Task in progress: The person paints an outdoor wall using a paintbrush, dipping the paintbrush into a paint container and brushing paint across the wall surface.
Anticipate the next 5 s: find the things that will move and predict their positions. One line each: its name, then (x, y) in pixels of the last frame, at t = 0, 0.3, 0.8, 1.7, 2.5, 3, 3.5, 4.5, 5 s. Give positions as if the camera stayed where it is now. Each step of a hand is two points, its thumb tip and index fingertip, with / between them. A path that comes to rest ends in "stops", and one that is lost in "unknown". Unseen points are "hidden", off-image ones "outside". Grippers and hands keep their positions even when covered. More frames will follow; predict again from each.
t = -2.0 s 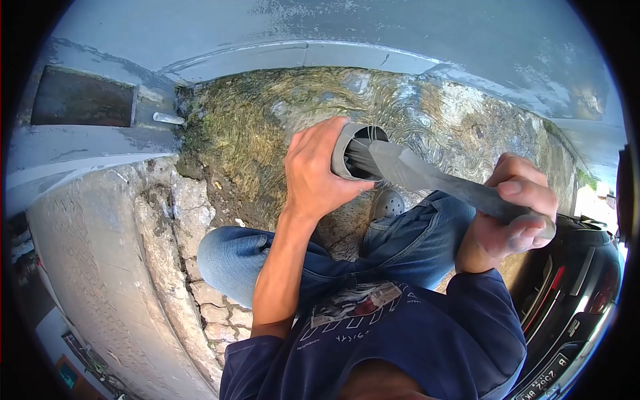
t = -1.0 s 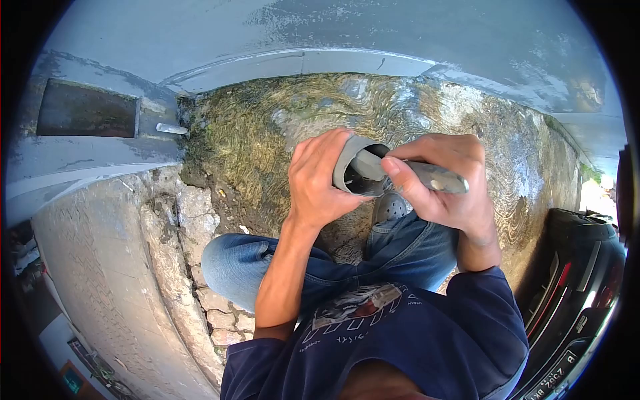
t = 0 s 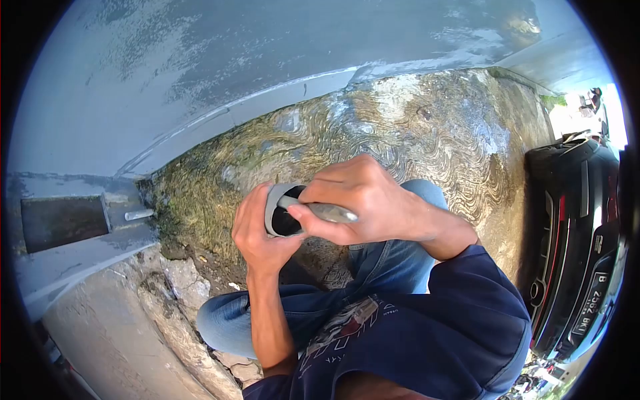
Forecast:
gray paintbrush: (305, 208) (311, 205) (308, 200) (368, 173) (338, 177) (338, 183) (341, 190) (346, 187) (349, 185)
gray plastic paint cup: (286, 210) (283, 207) (284, 202) (284, 193) stops
left hand: (301, 212)/(270, 185) (299, 208)/(273, 183) (306, 208)/(284, 191) (303, 193)/(276, 169) (299, 202)/(267, 169) stops
right hand: (300, 209)/(311, 203) (300, 205)/(319, 201) (308, 201)/(315, 190) (354, 165)/(373, 172) (355, 156)/(359, 160) (361, 165)/(369, 165) (367, 171)/(371, 168) (388, 165)/(387, 161) (392, 165)/(394, 159)

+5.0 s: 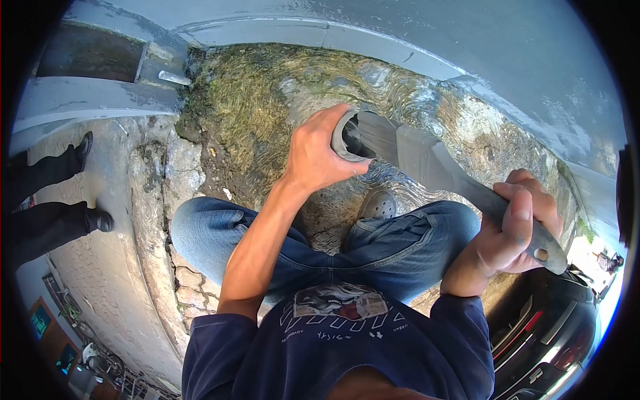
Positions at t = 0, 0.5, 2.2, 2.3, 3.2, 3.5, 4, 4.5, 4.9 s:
right hand: (519, 198)/(510, 189) (521, 204)/(509, 196) (534, 208)/(516, 204) stops

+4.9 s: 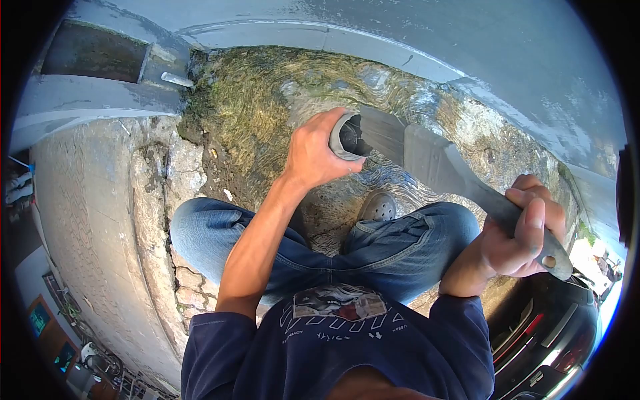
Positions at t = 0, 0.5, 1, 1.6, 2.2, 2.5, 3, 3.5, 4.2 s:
gray paintbrush: (463, 180) (465, 179) (465, 178) (467, 180) (472, 182) (474, 187) (514, 179) (604, 188) (613, 127)
gray plastic paint cup: (351, 136) (350, 135) (350, 134) (350, 135) (350, 134) (350, 133) (370, 117) (423, 80) (271, 54)
right hand: (531, 208)/(514, 200) (535, 214)/(519, 194) (538, 213)/(521, 193) (539, 216)/(522, 195) (543, 223)/(527, 206) (545, 229)/(527, 212) (571, 209)/(550, 202) unknown

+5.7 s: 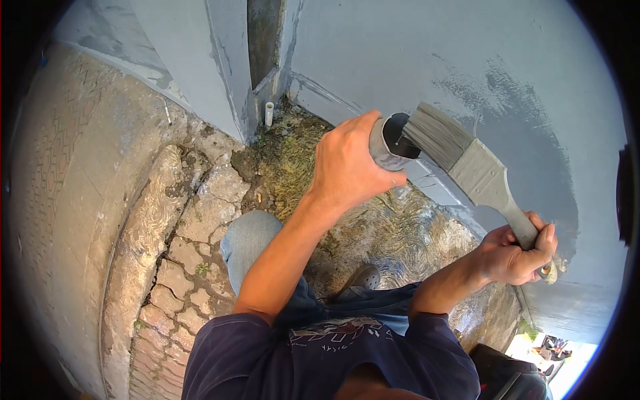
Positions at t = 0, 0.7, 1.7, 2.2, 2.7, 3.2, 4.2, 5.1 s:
gray paintbrush: (492, 190) (535, 166) (518, 145) (411, 57) (510, 163) (421, 103) (481, 195) (517, 179)
gray plastic paint cup: (394, 140) (396, 143) (358, 138) (338, 144) (356, 157) (366, 169) (384, 186) (379, 187)
left hand: (395, 165)/(385, 123) (404, 167)/(397, 125) (375, 165)/(369, 118) (361, 175)/(347, 122) (374, 187)/(368, 131) (382, 200)/(380, 142) (398, 216)/(401, 159) (393, 218)/(393, 157)
right hand: (550, 233)/(539, 227) (547, 201)/(540, 191) (499, 156)/(513, 153) (400, 87)/(420, 75) (492, 171)/(504, 171) (375, 123)/(393, 119) (455, 193)/(466, 197) (498, 182)/(503, 179)

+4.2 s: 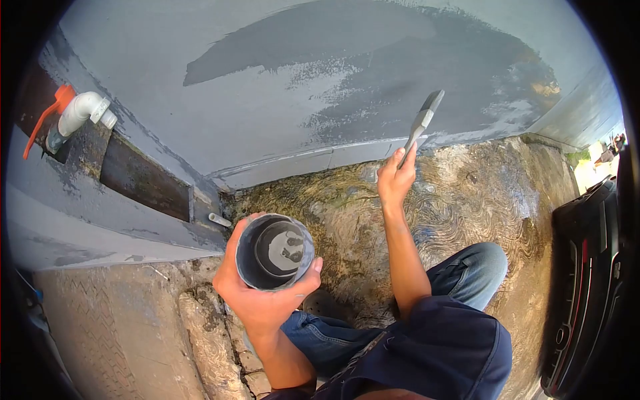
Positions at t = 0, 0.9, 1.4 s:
gray paintbrush: (419, 127) (437, 78) (298, 77)
gray plastic paint cup: (274, 252) (273, 254) (288, 251)
right hand: (394, 150)/(410, 141) (422, 101)/(427, 91) (312, 115)/(314, 91)

